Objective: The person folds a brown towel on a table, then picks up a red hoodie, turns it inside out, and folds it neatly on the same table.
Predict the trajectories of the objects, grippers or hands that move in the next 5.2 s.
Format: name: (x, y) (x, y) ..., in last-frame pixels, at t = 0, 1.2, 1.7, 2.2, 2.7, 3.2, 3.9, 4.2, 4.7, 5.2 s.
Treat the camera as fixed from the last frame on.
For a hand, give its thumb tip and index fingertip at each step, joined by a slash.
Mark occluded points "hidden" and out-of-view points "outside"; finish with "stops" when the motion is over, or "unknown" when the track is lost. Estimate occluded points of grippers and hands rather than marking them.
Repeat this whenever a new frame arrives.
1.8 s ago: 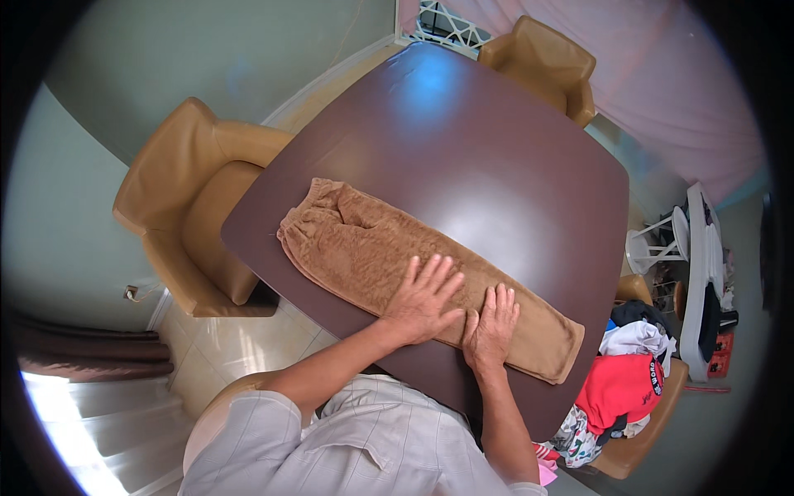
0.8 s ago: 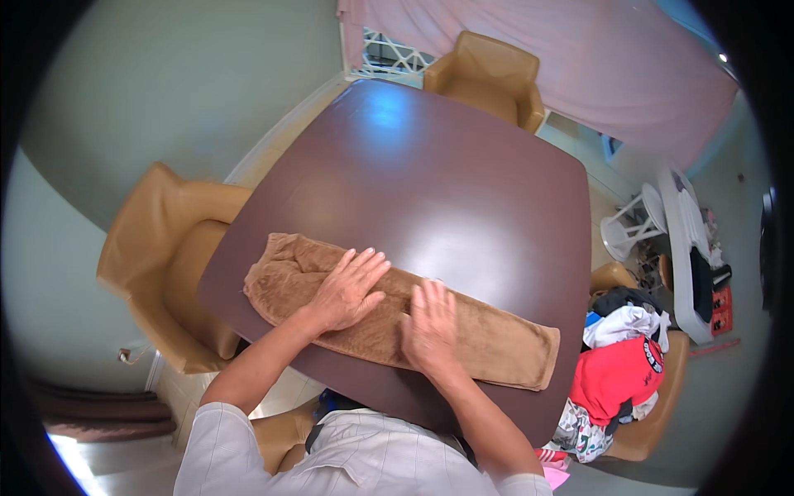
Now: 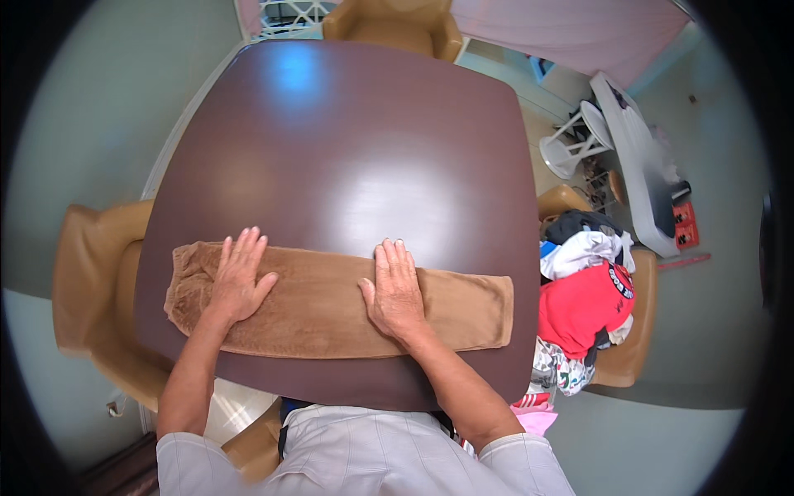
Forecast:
brown fleece pants: (333, 304) (333, 304) (333, 304) (333, 304) (333, 304) (333, 304) (333, 304) (328, 302) (356, 298) (383, 315)
left hand: (272, 277)/(262, 237) (291, 297)/(278, 254) (289, 291)/(280, 250) (315, 298)/(301, 253) (332, 327)/(328, 286) (332, 319)/(328, 283) (260, 320)/(244, 291) (258, 311)/(243, 281) (381, 328)/(382, 296) (430, 320)/(428, 290)
right hand: (362, 282)/(381, 247) (292, 296)/(303, 258) (410, 291)/(439, 258) (378, 310)/(397, 272) (373, 328)/(395, 291) (454, 320)/(472, 292) (497, 313)/(523, 294) (495, 318)/(501, 316) (512, 320)/(512, 322) (554, 315)/(554, 314)

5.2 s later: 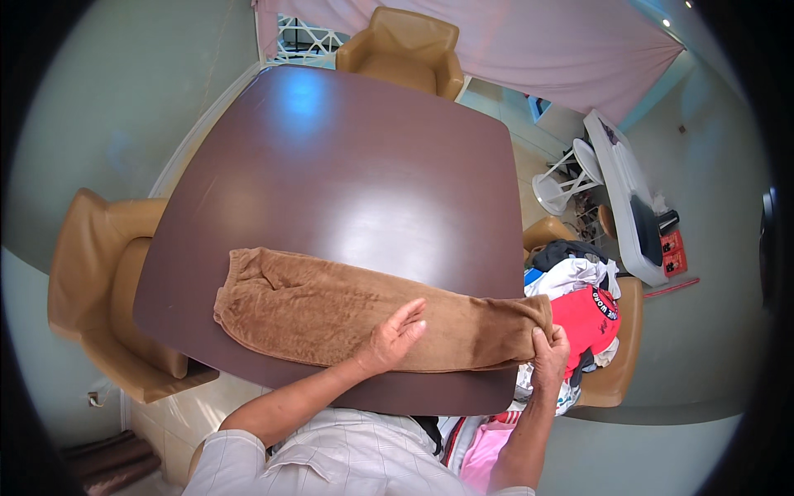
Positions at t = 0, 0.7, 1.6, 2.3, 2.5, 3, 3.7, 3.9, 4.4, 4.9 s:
brown fleece pants: (378, 316) (333, 303) (309, 301) stops
left hand: (421, 327)/(420, 301) (348, 294)/(358, 290) (250, 282)/(263, 279) (253, 297)/(236, 264) (251, 298)/(240, 265) (299, 314)/(299, 287) (299, 324)/(286, 278) (276, 313)/(259, 269) (302, 320)/(297, 284) (247, 312)/(235, 278)
right hand: (536, 328)/(537, 328) (396, 332)/(408, 312) (375, 353)/(368, 328) (383, 353)/(367, 330) (383, 354)/(368, 332) (341, 332)/(349, 293) (344, 308)/(368, 270) (352, 305)/(375, 268) (308, 319)/(317, 285) (365, 344)/(373, 308)

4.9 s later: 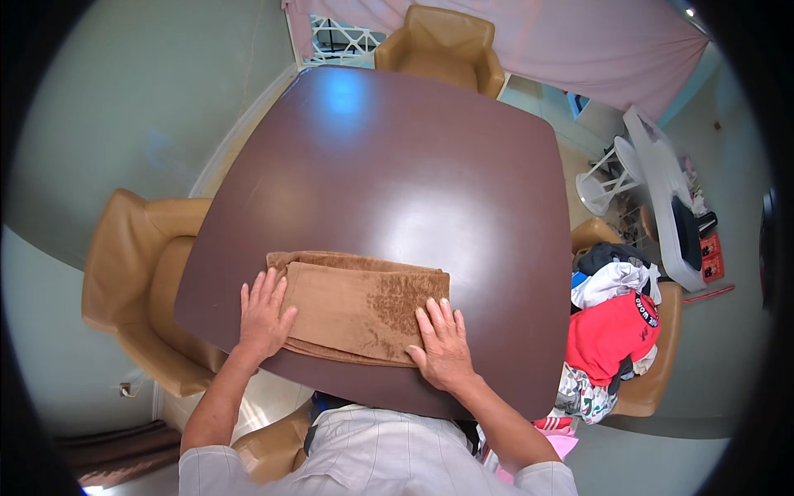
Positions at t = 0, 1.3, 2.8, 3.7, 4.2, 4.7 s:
brown fleece pants: (356, 308) (380, 353) (415, 322) (415, 322) (415, 322) (408, 323)
left hand: (293, 312)/(282, 279) (286, 338)/(301, 328) (399, 324)/(393, 281) (377, 349)/(374, 311) (372, 357)/(367, 315) (334, 329)/(309, 294)
right hand: (412, 347)/(423, 312) (493, 321)/(478, 321) (391, 312)/(411, 274) (361, 353)/(379, 314) (434, 353)/(456, 319) (498, 330)/(525, 308)

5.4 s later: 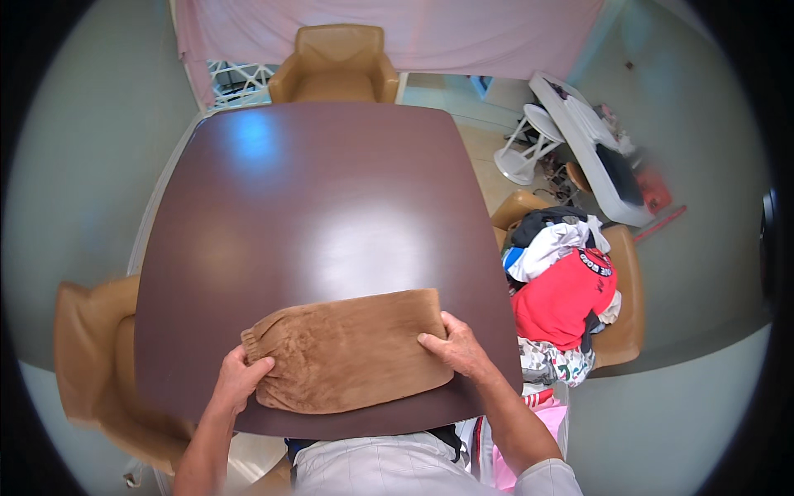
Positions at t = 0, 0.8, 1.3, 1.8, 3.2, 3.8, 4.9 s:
brown fleece pants: (350, 351) (359, 354) (367, 348) (368, 349) (528, 440) (542, 442) (549, 419)
left hand: (272, 360)/(272, 346) (276, 365)/(279, 341) (280, 348)/(287, 329) (274, 340)/(282, 324) (528, 403)/(531, 398) (528, 435)/(551, 424) (492, 341)/(507, 317)
right hand: (420, 337)/(425, 323) (411, 339)/(414, 325) (422, 343)/(426, 330) (422, 342)/(426, 329) (521, 484)/(521, 479) (520, 465)/(544, 463) (566, 342)/(578, 335)

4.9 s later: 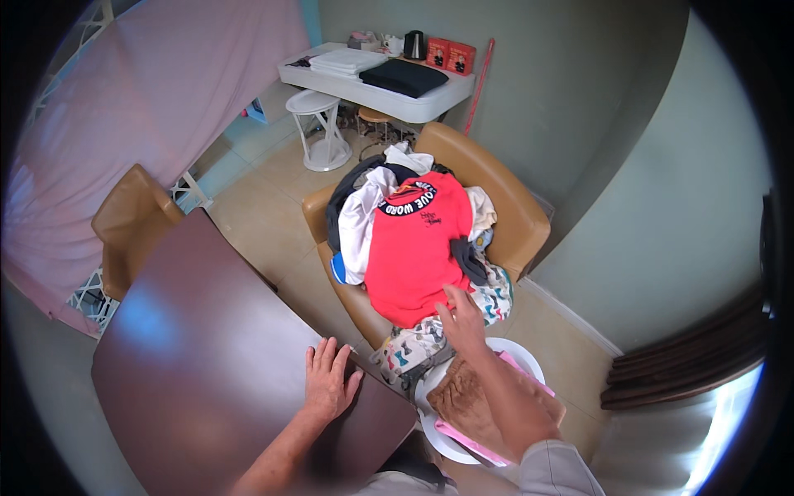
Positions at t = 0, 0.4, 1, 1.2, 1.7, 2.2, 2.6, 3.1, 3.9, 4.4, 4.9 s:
red hoodie: (418, 248) (419, 252) (407, 245) (391, 219) (168, 391) (195, 427) (240, 454) (239, 450) (263, 434) (285, 416) (221, 440)
left hand: (358, 376)/(348, 349) (365, 378)/(349, 351) (364, 371)/(349, 348) (360, 367)/(345, 343) (217, 374)/(255, 344) (165, 439)/(174, 426) (253, 495)/(248, 483) outside/(250, 489) (235, 445)/(225, 433) (221, 375)/(218, 374) (95, 419)/(92, 414)
right hand: (438, 307)/(446, 288) (424, 213)/(433, 203) (432, 170)/(436, 172) (413, 123)/(419, 126) (62, 266)/(73, 259) (220, 438)/(223, 433) (242, 464)/(233, 431) (205, 437)/(204, 431) (250, 432)/(238, 407) (305, 403)/(309, 374) (216, 389)/(221, 386)

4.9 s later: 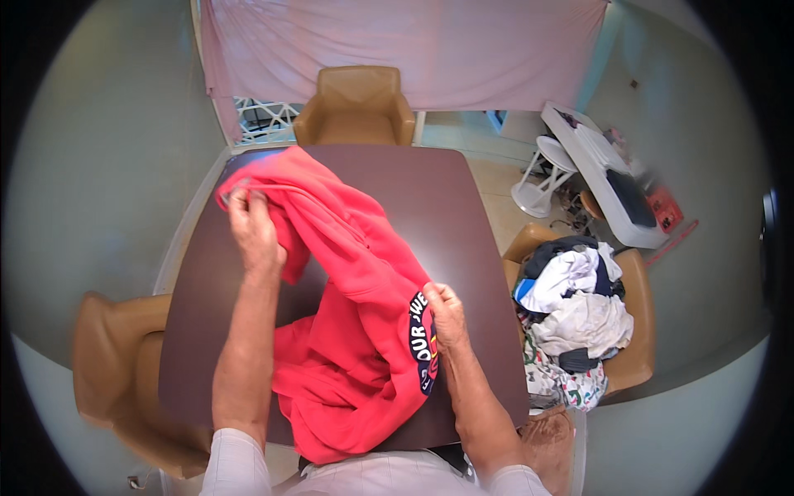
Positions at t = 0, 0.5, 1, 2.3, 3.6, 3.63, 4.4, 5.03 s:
red hoodie: (360, 322) (364, 314) (361, 316) (373, 337) (345, 341) (345, 342) (345, 343) (333, 335)
left hand: (256, 189)/(257, 183) (302, 218)/(295, 204) (335, 312)/(323, 312) (306, 312)/(308, 315) (327, 294)/(333, 285) (324, 289)/(331, 280) (315, 258)/(319, 263) (382, 362)/(380, 324)
right hand: (424, 287)/(422, 288) (449, 277)/(464, 267) (410, 333)/(417, 311) (481, 290)/(484, 288) (420, 339)/(413, 337) (417, 345)/(409, 343) (435, 331)/(435, 329) (382, 369)/(376, 359)

